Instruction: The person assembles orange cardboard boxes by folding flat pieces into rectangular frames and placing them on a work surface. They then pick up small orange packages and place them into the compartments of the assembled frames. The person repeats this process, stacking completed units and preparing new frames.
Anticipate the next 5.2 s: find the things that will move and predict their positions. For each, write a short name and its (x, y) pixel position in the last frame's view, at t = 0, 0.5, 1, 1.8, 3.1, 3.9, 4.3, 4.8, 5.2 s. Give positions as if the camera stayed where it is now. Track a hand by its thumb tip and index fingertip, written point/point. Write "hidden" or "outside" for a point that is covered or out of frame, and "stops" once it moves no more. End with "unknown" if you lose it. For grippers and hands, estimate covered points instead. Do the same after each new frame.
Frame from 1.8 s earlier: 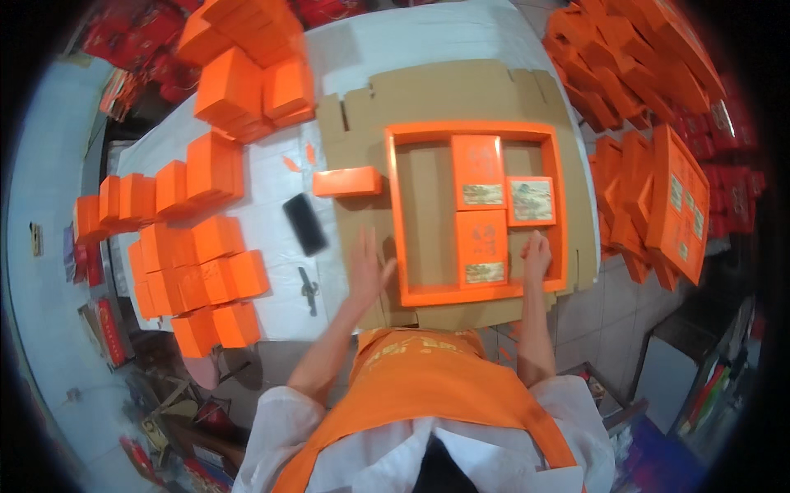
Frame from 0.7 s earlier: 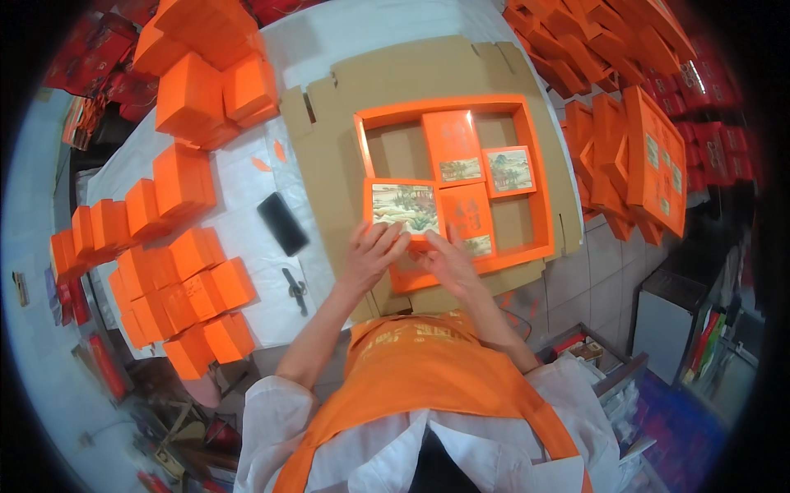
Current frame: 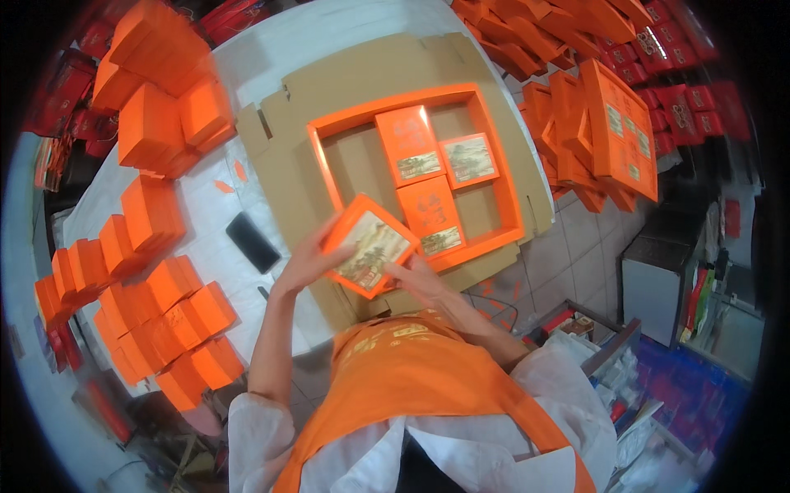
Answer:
orange box with landscape picture: (368, 246) (376, 198) (373, 194) (373, 188) (378, 191) (366, 233) (328, 261) (316, 280) (334, 363)
left hand: (345, 236)/(335, 208) (366, 251)/(346, 224) (360, 260)/(346, 226) (367, 235)/(365, 211) (336, 226)/(325, 197) (345, 258)/(343, 219) (316, 297)/(309, 282) (298, 317)/(289, 308) (319, 388)/(307, 357)
right hand: (389, 258)/(384, 244) (385, 209)/(377, 212) (383, 208)/(379, 211) (420, 214)/(421, 188) (400, 213)/(398, 213) (394, 234)/(395, 204) (349, 294)/(356, 249) (333, 294)/(326, 288) (344, 361)/(334, 355)

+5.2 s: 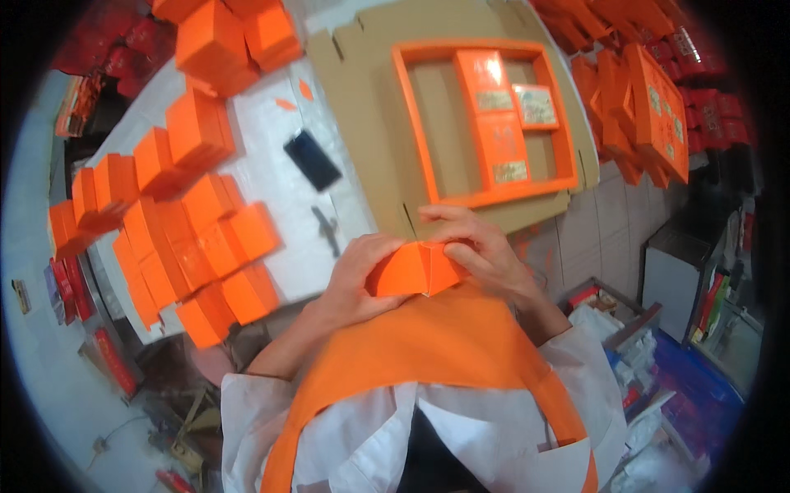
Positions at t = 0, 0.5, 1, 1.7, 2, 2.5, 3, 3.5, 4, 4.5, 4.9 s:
orange box with landscape picture: (415, 269) (417, 296) (414, 295) (408, 308) (411, 248) (442, 162) (451, 113) stops
small orange box with calligraphy: (205, 318) (205, 318) (205, 318) (205, 318) (205, 318) (205, 318) (205, 318) (205, 318) (205, 318) (210, 317) (244, 325)
left hand: (400, 292)/(402, 244) (404, 321)/(410, 282) (407, 323)/(416, 292) (411, 330)/(406, 273) (392, 254)/(383, 210) (418, 191)/(404, 176) (438, 136)/(415, 127) (429, 144)/(422, 115) (322, 248)/(311, 242) (187, 328)/(205, 315) (233, 343)/(217, 339)
right hand: (445, 248)/(436, 239) (446, 271)/(440, 264) (435, 277)/(427, 266) (413, 289)/(415, 278) (436, 258)/(431, 218) (473, 167)/(467, 163) (498, 165)/(495, 161) (485, 174)/(484, 169) (410, 150)/(407, 148) (222, 306)/(228, 295) (237, 307)/(244, 298)

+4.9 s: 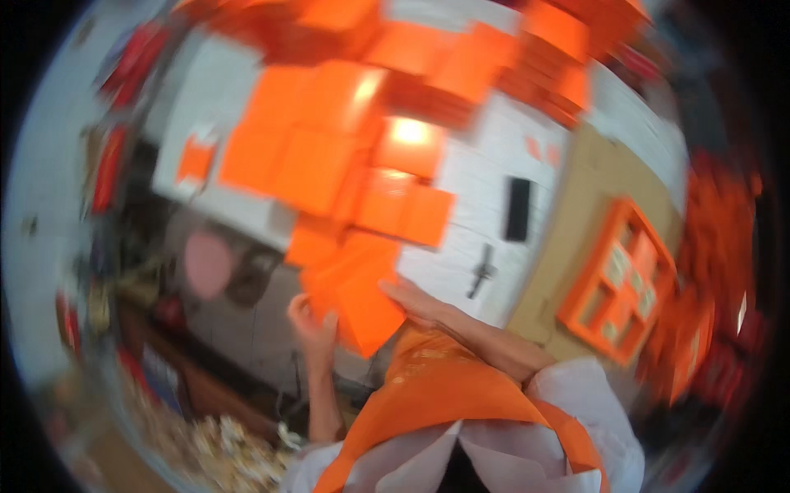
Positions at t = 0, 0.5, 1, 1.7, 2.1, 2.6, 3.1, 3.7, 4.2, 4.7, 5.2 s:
small orange box with calligraphy: (368, 308) (612, 315) (634, 331) (640, 314) (607, 300) (613, 308) (613, 320) (615, 324) (627, 330) stops
small orange box with calligraphy: (331, 293) (518, 273) (583, 282) (576, 287) (568, 283) (566, 277) (570, 295) (576, 297) (636, 288) (604, 264) (628, 265)
left hand: (326, 312)/(301, 290) (530, 284)/(525, 253) (603, 287)/(598, 268) (597, 290)/(592, 272) (588, 286)/(583, 266) (586, 281)/(583, 264) (585, 298)/(587, 281) (595, 299)/(595, 279) (654, 284)/(653, 264) (625, 273)/(613, 244) (659, 276)/(663, 247)
right hand: (378, 286)/(370, 273) (613, 332)/(620, 314) (619, 345)/(630, 336) (631, 319)/(650, 314) (612, 311)/(606, 306) (623, 321)/(617, 316) (614, 332)/(609, 328) (605, 343)/(605, 340) (653, 314)/(667, 309) (634, 296)/(642, 288) (662, 285)/(667, 270)

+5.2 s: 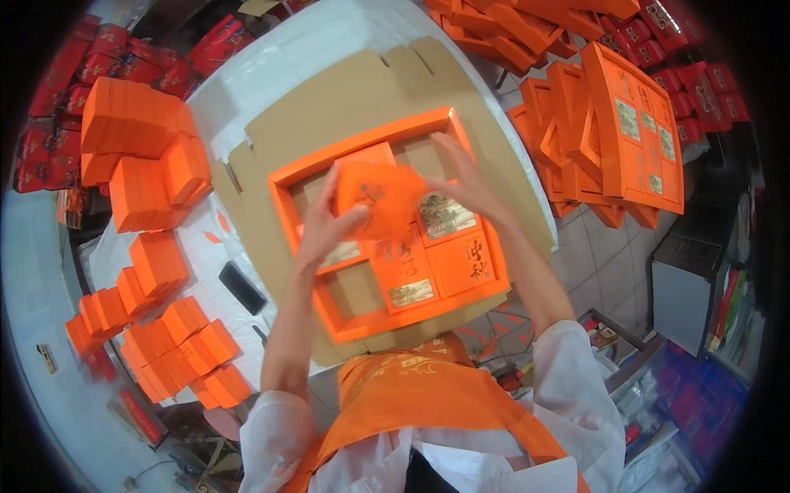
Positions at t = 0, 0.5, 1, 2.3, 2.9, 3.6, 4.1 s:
small orange box with calligraphy: (379, 201) (437, 160) (436, 149) (428, 140) stops
small orange box with calligraphy: (227, 386) (227, 386) (227, 386) (227, 386) (228, 379) (248, 358) (440, 173)
small orange box with calligraphy: hidden hidden hidden hidden hidden (233, 356) (301, 286)
left hand: (364, 207)/(342, 162) (397, 189)/(379, 162) (419, 184)/(402, 162) (231, 400)/(238, 394) (233, 401)/(236, 391) (246, 370)/(237, 352) (280, 305)/(275, 290)
right hand: (430, 178)/(433, 142) (451, 161)/(448, 160) (445, 170)/(445, 192) (237, 375)/(245, 363) (238, 374)/(239, 358) (263, 362)/(263, 332) (437, 231)/(435, 212)

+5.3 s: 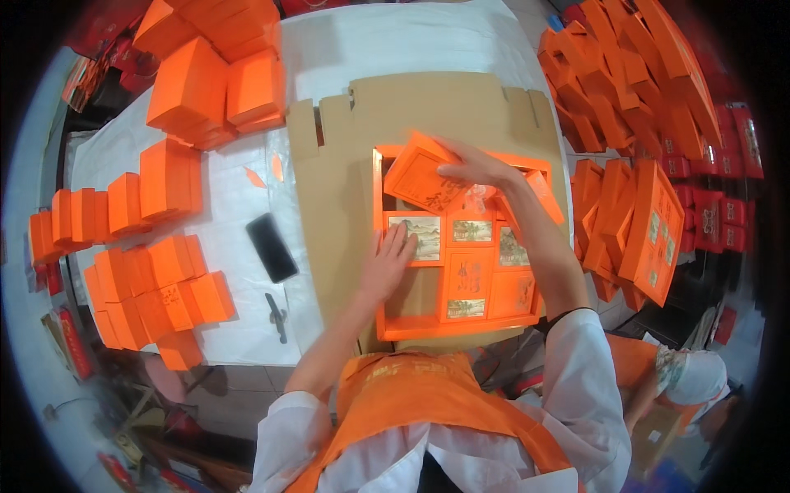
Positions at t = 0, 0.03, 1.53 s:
small orange box with calligraphy: (426, 174) (424, 172) (413, 191)
left hand: (402, 261)/(411, 234) (401, 260)/(410, 234) (407, 190)/(398, 150)
right hand: (440, 168)/(431, 134) (439, 167)/(429, 136) (469, 220)/(489, 178)

